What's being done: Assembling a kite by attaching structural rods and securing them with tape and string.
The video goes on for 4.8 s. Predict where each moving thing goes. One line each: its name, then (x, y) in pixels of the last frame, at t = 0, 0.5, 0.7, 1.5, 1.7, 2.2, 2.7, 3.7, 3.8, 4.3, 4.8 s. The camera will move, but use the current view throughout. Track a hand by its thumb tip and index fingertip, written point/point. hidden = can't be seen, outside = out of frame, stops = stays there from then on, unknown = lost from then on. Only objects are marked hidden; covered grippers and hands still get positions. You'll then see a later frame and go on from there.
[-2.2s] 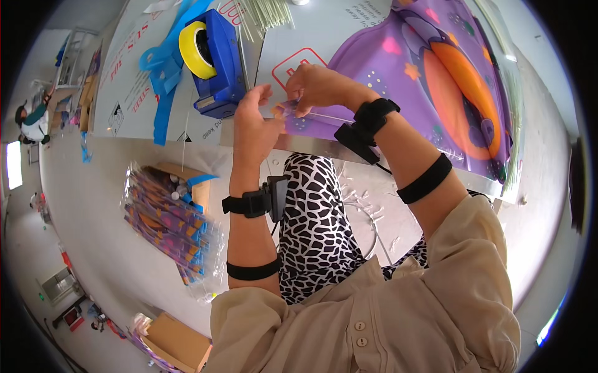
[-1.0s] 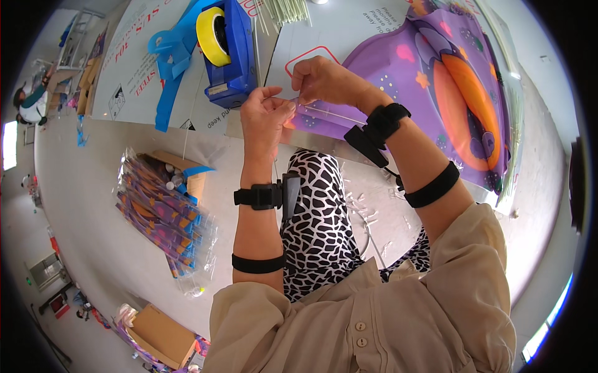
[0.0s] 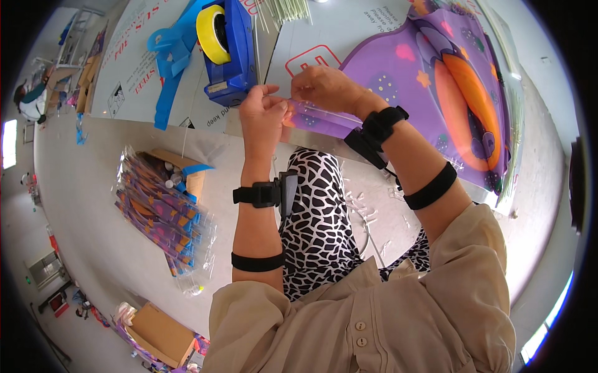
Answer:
left hand: (285, 104)/(279, 89) (270, 105)/(262, 92) (265, 106)/(259, 99) (287, 101)/(280, 102) (282, 101)/(277, 102) (300, 100)/(275, 99) (284, 99)/(271, 101) (215, 86)/(213, 92) (218, 89)/(216, 95) (203, 82)/(194, 77) (205, 80)/(187, 74)
right hand: (301, 96)/(301, 96) (336, 113)/(333, 105) (353, 142)/(351, 132) (327, 111)/(344, 116) unknown

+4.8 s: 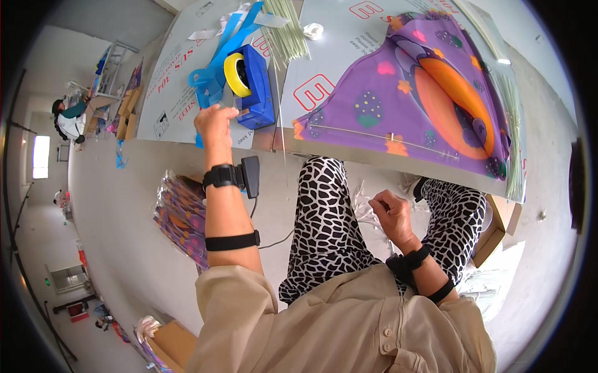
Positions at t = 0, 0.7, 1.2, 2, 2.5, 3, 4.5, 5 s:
short piece of clear tape: (230, 110) (315, 123) (381, 124) (385, 125) (373, 107) (376, 134) hidden hidden
left hand: (234, 109)/(220, 105) (312, 129)/(313, 119) (379, 128)/(380, 124) (384, 127)/(386, 127) (376, 118)/(371, 104) (370, 131)/(376, 136) (381, 163)/(382, 135) (380, 162)/(371, 131)
right hand: (372, 204)/(377, 204) (394, 188)/(398, 189) (407, 176)/(412, 176) (400, 146)/(408, 149) (393, 141)/(409, 144) (397, 134)/(407, 139) (402, 150)/(410, 142) (393, 162)/(399, 134)

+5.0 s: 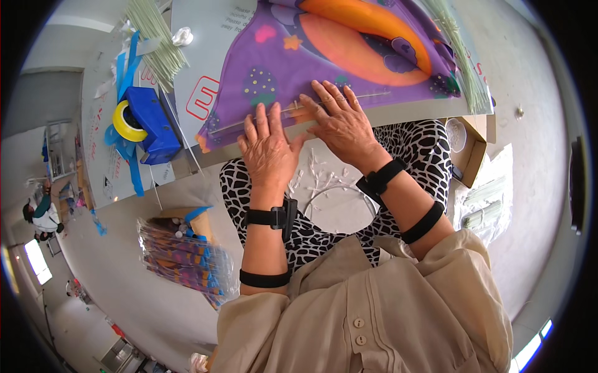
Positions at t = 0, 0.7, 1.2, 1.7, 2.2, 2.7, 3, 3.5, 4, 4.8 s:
purple patterned kite sail: (322, 56) (322, 56) (321, 50) (323, 50) (322, 45) (331, 45) (335, 48) (326, 55) stops
thin white rod with connector: hidden hidden hidden hidden hidden hidden hidden (455, 58) (311, 98) (295, 116)
left hand: (301, 135)/(276, 107) (299, 135)/(283, 106) (217, 121)/(208, 119) (214, 116)/(211, 118) (174, 118)/(161, 117) (308, 110)/(316, 85) (257, 148)/(250, 121) (255, 151)/(251, 128) (258, 124)/(254, 114) (295, 115)/(296, 114)
right hand: (313, 128)/(307, 97) (325, 122)/(326, 95) (345, 112)/(352, 85) (350, 111)/(355, 85) (371, 44)/(373, 48) (402, 6)/(406, 8) (456, 49)/(457, 51) (455, 45)/(455, 47) (357, 101)/(347, 94) (338, 107)/(333, 104)

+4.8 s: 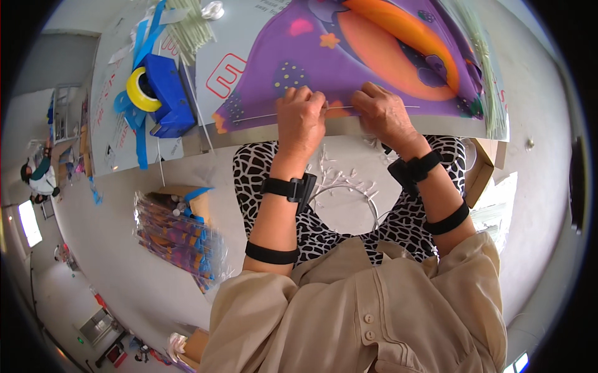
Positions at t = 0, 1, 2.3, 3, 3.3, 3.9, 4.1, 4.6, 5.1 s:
thin white rod: (198, 112) (198, 112) (198, 112) (198, 112) (200, 112) (207, 181) (204, 189) (211, 186) (209, 183)
left hand: (320, 108)/(321, 107) (317, 109)/(319, 108) (319, 107)/(319, 107) (281, 112)/(278, 109) (214, 155)/(216, 162) (244, 227)/(254, 235) (259, 237)/(268, 243) (162, 116)/(166, 118) (145, 118)/(146, 131)
right hand: (364, 108)/(360, 103) (360, 108)/(358, 106) (353, 109)/(352, 105) (360, 106)/(358, 102) (339, 107)/(342, 104) (228, 196)/(230, 199) (235, 210)/(236, 211) (246, 214)/(247, 216) (235, 210)/(238, 213)

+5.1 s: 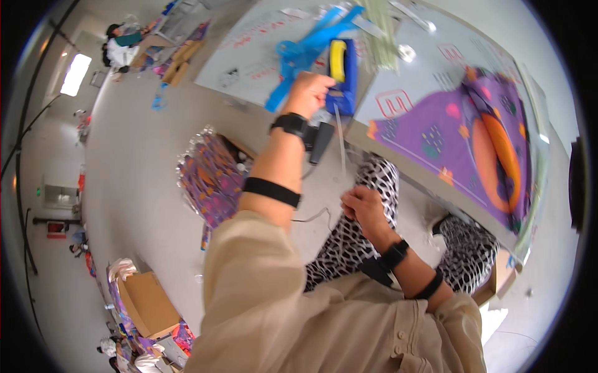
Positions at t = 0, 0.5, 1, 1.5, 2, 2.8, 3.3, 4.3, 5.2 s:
thin white rod: (343, 163) (344, 183) (372, 168) (367, 135) (359, 91) stops
long strip of clear tape: hidden hidden hidden hidden hidden (327, 174) (321, 178) (445, 185) (436, 176)
left hand: (333, 79)/(326, 88) (332, 256)/(330, 261) (323, 261)/(321, 265) (312, 266)/(310, 268) (318, 269)/(315, 272) (302, 269)/(299, 271) (285, 266)/(284, 268) (362, 143)/(365, 142) (373, 133)/(372, 133)
right hand: (344, 197)/(343, 201) (342, 193)/(342, 198) (369, 182)/(366, 188) (370, 118)/(370, 119) (343, 96)/(345, 102) (340, 100)/(342, 106) (349, 115)/(355, 115) (493, 221)/(495, 224) (492, 208)/(490, 212)

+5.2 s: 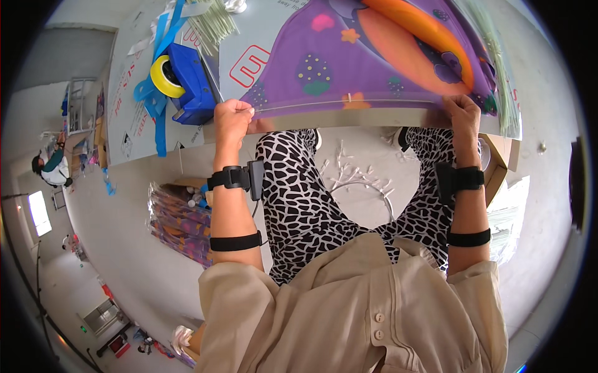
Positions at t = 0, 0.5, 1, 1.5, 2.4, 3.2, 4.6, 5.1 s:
right hand: (444, 97)/(445, 102) (435, 97)/(439, 103) (433, 101)/(439, 108) (431, 101)/(438, 108) (433, 100)/(442, 108) (432, 99)/(443, 109) (436, 101)/(448, 100) (449, 103)/(456, 100)

